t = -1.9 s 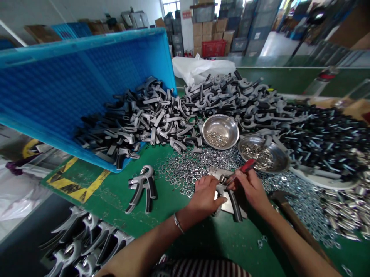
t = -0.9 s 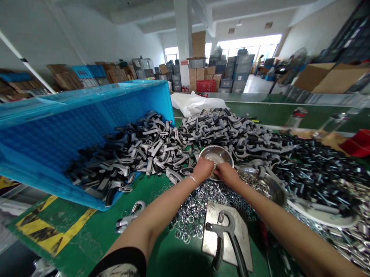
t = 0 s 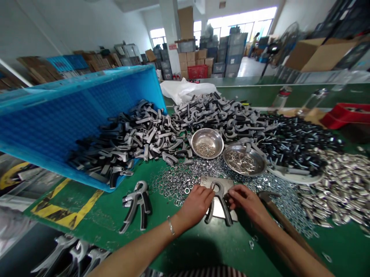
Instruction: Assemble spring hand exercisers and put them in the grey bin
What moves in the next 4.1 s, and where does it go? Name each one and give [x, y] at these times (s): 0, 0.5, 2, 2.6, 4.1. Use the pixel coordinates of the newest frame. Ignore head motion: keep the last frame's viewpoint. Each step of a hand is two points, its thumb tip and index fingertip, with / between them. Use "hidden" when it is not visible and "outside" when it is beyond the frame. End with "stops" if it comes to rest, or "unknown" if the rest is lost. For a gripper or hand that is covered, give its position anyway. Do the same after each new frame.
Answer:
wooden-handled claw hammer: [282, 219] [282, 219] hidden [237, 207] [243, 204]
left hand: [212, 200]/[216, 194] [207, 198]/[213, 191] [204, 146]/[206, 146] [204, 147]/[206, 147] [213, 177]/[213, 180]
right hand: [230, 190]/[230, 194] [218, 194]/[216, 195] unknown

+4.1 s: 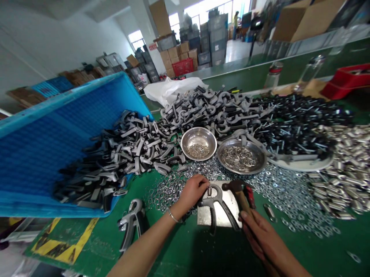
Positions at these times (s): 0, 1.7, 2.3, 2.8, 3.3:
grey and black hand exerciser: [218, 204] [218, 204] [223, 203] [226, 206] [227, 210]
red-handled screwdriver: [250, 197] [250, 197] [250, 182] [219, 175] [216, 177]
wooden-handled claw hammer: [246, 210] hidden [269, 243] hidden hidden
left hand: [209, 183]/[210, 186] [207, 186]/[207, 187] [224, 218]/[226, 215] stops

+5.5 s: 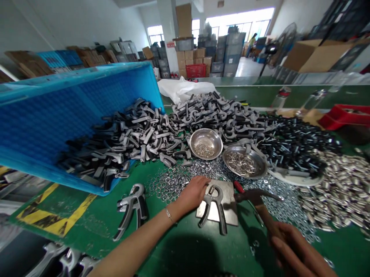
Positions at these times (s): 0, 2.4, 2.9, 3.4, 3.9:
grey and black hand exerciser: [214, 204] [136, 206] stops
wooden-handled claw hammer: [268, 220] [275, 251] stops
grey and black exerciser handle: hidden [158, 153] [267, 224] [277, 217] [279, 207]
small steel coil spring: hidden [307, 206] [307, 199] [305, 228] [275, 238]
left hand: [207, 189]/[212, 185] [159, 152]/[158, 148] [270, 216]/[268, 217] [275, 211]/[272, 209] [273, 203]/[275, 202]
right hand: [274, 240]/[264, 231] [307, 209]/[307, 210] [312, 196]/[308, 196] [309, 233]/[302, 229] [274, 244]/[272, 242]

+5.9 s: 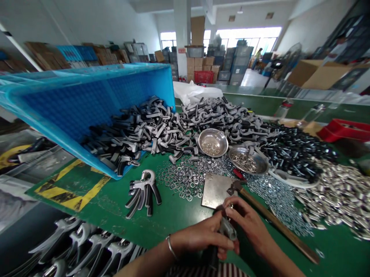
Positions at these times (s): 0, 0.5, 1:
grey and black exerciser handle: [227, 229] [189, 192] [212, 195]
small steel coil spring: [229, 208] [189, 188] [208, 186]
left hand: [235, 245]/[237, 227] [197, 187]/[197, 193] [214, 185]/[214, 187]
right hand: [226, 206]/[225, 208] [213, 181]/[212, 184] [220, 191]/[216, 196]

